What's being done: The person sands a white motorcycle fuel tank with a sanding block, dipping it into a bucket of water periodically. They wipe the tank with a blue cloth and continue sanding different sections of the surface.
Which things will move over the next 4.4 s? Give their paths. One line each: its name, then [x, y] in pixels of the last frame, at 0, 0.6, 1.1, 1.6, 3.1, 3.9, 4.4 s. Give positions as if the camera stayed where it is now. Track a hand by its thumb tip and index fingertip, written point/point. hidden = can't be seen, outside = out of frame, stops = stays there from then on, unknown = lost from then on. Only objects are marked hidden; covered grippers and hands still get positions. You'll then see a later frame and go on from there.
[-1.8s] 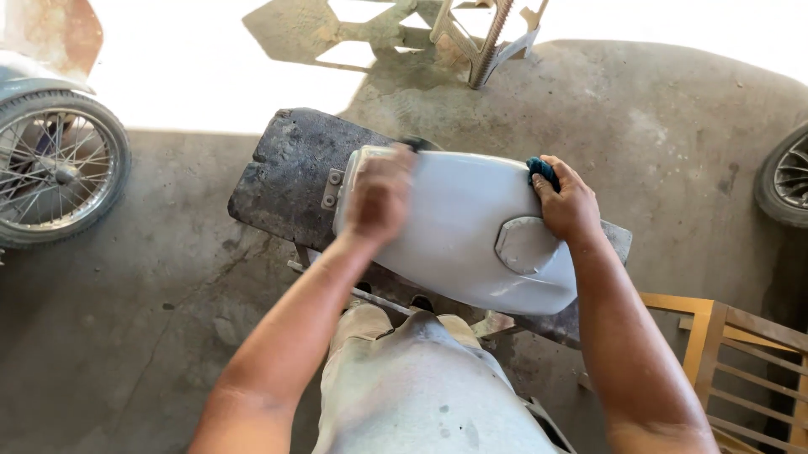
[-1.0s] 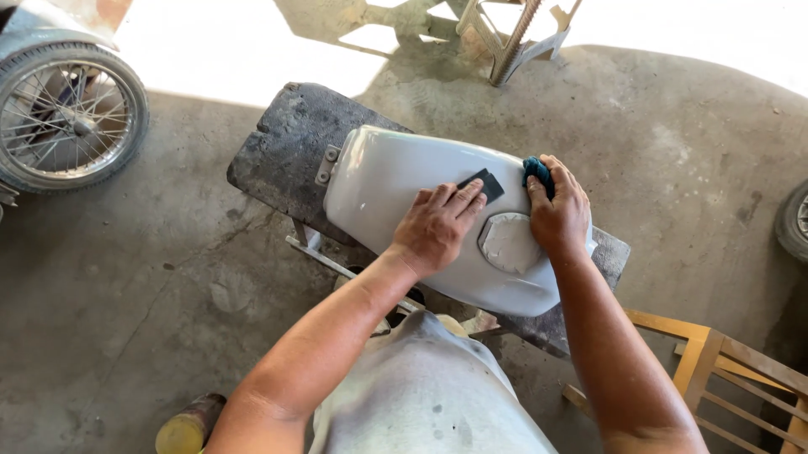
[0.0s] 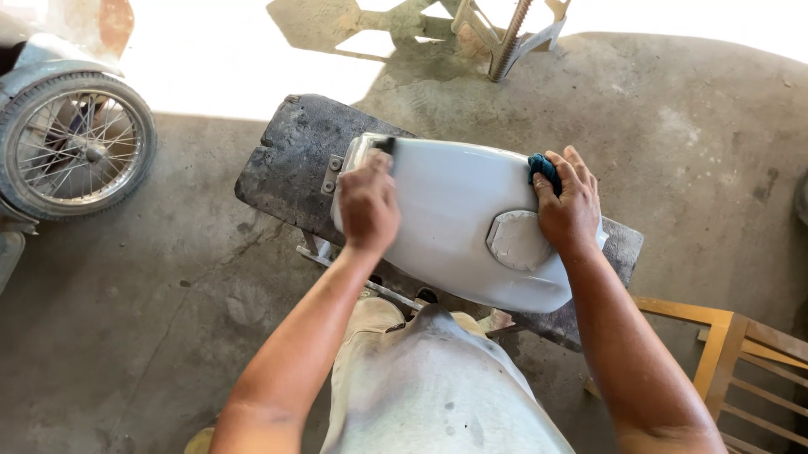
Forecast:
black sanding block: [383, 150] [341, 182] [429, 258] [447, 234] [345, 164] [386, 210] [383, 201]
blue cloth: [543, 172] [392, 196] [482, 301] [544, 296] [493, 163] [427, 196] [430, 187]
left hand: [399, 186]/[403, 169] [334, 190]/[336, 175] [402, 256]/[426, 242] [417, 233]/[443, 235] [341, 179]/[347, 150] [348, 226]/[379, 209] [358, 205]/[376, 184]
right hand: [539, 178]/[551, 155] [360, 222]/[354, 190] [464, 308]/[486, 287] [539, 292]/[572, 288] [477, 161]/[504, 147] [418, 208]/[437, 180] [423, 197]/[441, 172]

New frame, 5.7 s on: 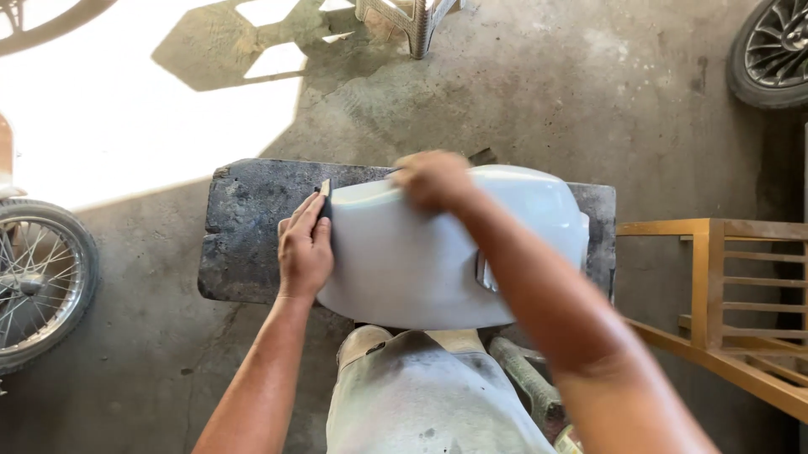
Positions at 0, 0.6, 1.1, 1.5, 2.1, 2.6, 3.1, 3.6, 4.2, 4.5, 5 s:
black sanding block: [324, 202] [522, 158] [437, 202] [353, 231] [321, 227] [316, 213] [320, 203] [317, 200] [371, 273] [356, 192] [329, 237]
blue cloth: hidden [568, 180] [500, 172] [392, 218] [400, 231] [394, 231] [398, 230] [396, 230] [418, 229] stops
left hand: [325, 217]/[321, 195] [535, 191]/[533, 185] [413, 235]/[413, 204] [354, 255]/[341, 228] [327, 253]/[323, 228] [321, 233]/[313, 205] [325, 225]/[317, 197] [322, 229]/[314, 200] [343, 294]/[362, 270] [348, 231]/[356, 197] [334, 270]/[330, 239]
right hand: [400, 179]/[403, 178] [571, 178]/[573, 164] [498, 172]/[493, 163] [398, 251]/[389, 218] [393, 248]/[400, 220] [387, 248]/[394, 219] [388, 248]/[397, 220] [388, 247]/[395, 220] [408, 242]/[423, 218] stops

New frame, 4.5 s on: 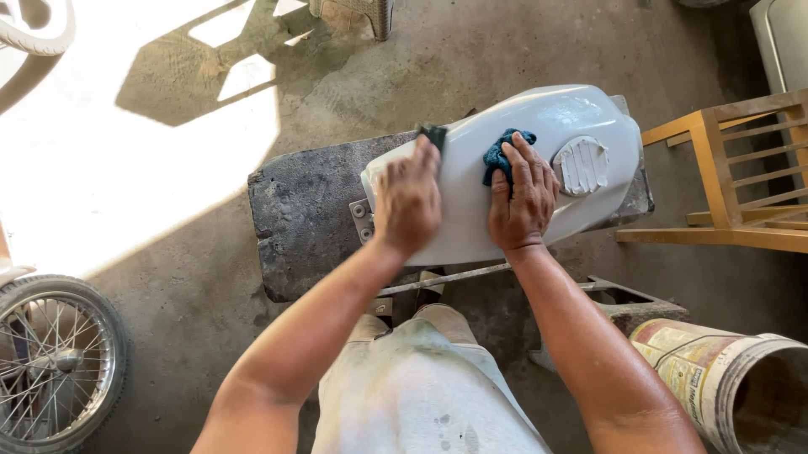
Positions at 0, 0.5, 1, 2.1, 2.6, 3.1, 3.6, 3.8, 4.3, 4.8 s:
black sanding block: [431, 140] [418, 189] [371, 240] [267, 260] [265, 230] [235, 112] [262, 88] [269, 83] [309, 65] [375, 38]
blue cloth: [505, 155] [506, 157] [418, 212] [535, 210] [426, 201] [299, 213] [457, 172] [452, 163] [462, 93] [415, 120]
left hand: [431, 181]/[432, 145] [431, 219]/[420, 190] [374, 250]/[368, 234] [257, 258]/[272, 247] [254, 226]/[273, 217] [225, 106]/[249, 108] [254, 77]/[277, 83] [259, 76]/[279, 84] [298, 53]/[315, 70] [372, 27]/[389, 47]
right hand: [500, 172]/[506, 146] [497, 177]/[503, 144] [403, 243]/[385, 215] [531, 205]/[551, 195] [406, 203]/[399, 183] [327, 198]/[339, 190] [432, 169]/[465, 165] [418, 164]/[448, 157] [417, 106]/[442, 102] [404, 129]/[421, 126]

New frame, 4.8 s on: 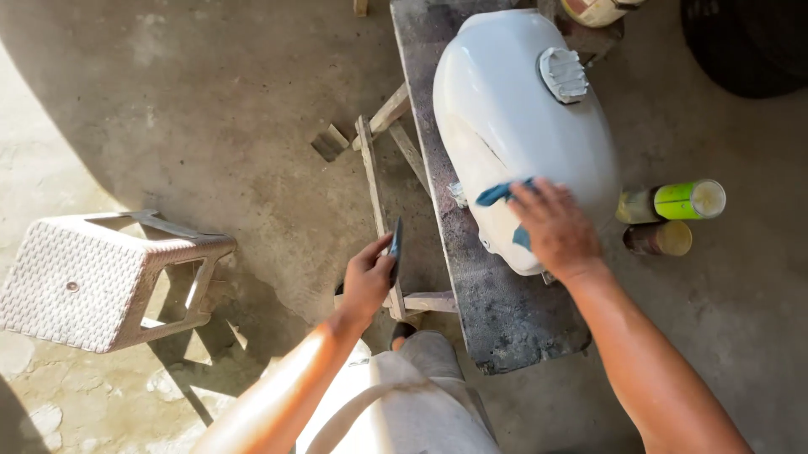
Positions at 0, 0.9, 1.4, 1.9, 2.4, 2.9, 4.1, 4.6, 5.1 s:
black sanding block: [395, 251] [440, 111] [437, 124] [444, 147] [443, 164] [439, 153] [535, 143] [551, 137] [512, 65]
blue cloth: [510, 204] [565, 144] [565, 145] [566, 144] [564, 143] [562, 147] [572, 144] [575, 138] [575, 123]
left hand: [390, 255]/[395, 235] [456, 129]/[439, 105] [451, 133]/[438, 110] [454, 158]/[437, 136] [446, 168]/[431, 149] [448, 151]/[432, 130] [517, 178]/[541, 149] [520, 168]/[548, 142] [475, 89]/[509, 73]
right hand: [529, 214]/[516, 198] [566, 148]/[580, 124] [570, 146]/[581, 125] [572, 145]/[582, 123] [568, 148]/[578, 128] [570, 147]/[581, 127] [573, 150]/[580, 129] [578, 149]/[584, 137] [575, 124]/[591, 114]

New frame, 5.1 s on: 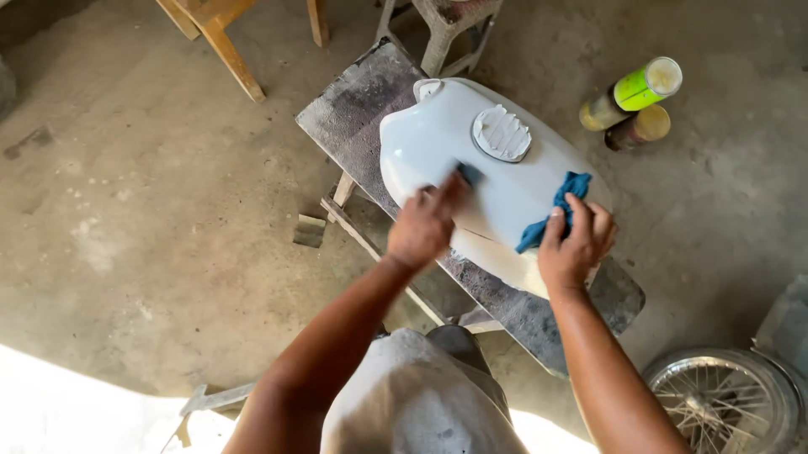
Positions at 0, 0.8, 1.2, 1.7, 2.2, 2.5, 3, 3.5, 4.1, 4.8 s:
black sanding block: [466, 175] [397, 158] [483, 193] [555, 225] [526, 211] [396, 148] [403, 184] [362, 131] [360, 125] [357, 124]
blue cloth: [555, 209] [509, 229] [536, 230] [553, 233] [561, 235] [540, 197] [483, 156] [499, 166] [459, 179] [466, 201]
left hand: [442, 214]/[466, 183] [384, 196]/[401, 165] [466, 221]/[483, 197] [537, 238]/[542, 217] [499, 241]/[523, 219] [390, 185]/[398, 152] [370, 196]/[385, 173] [338, 162]/[359, 142] [338, 156]/[357, 126] [335, 151]/[356, 123]
right hand: [556, 210]/[567, 195] [518, 234]/[527, 219] [554, 231]/[559, 221] [566, 233]/[566, 224] [575, 231]/[572, 227] [533, 203]/[549, 190] [481, 169]/[490, 154] [494, 177]/[506, 166] [392, 220]/[466, 169] [411, 227]/[481, 190]

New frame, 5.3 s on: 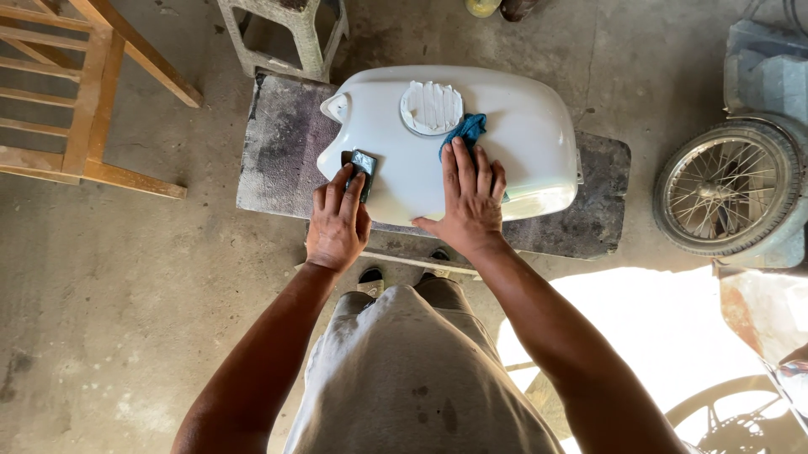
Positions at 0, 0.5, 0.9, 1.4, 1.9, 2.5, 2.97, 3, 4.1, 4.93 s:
black sanding block: [359, 172] [360, 169] [439, 167] [439, 151] [492, 158] [382, 175] [439, 184] [441, 192] [451, 117] [445, 170]
blue cloth: [465, 135] [456, 144] [554, 156] [561, 136] [546, 136] [553, 140] [541, 158] [541, 158] [546, 166] [544, 169]
left hand: [360, 208]/[357, 171] [362, 205]/[360, 169] [423, 206]/[435, 178] [440, 197]/[444, 161] [481, 196]/[474, 170] [400, 205]/[384, 183] [443, 219]/[436, 186] [447, 229]/[441, 196] [459, 146]/[450, 117] [457, 196]/[444, 161]
right hand: [418, 225]/[450, 148] [412, 222]/[439, 160] [557, 142]/[574, 122] [567, 118]/[572, 111] [541, 119]/[540, 106] [550, 120]/[551, 108] [542, 140]/[544, 130] [544, 141]/[546, 130] [548, 156]/[553, 141] [548, 160]/[552, 143]

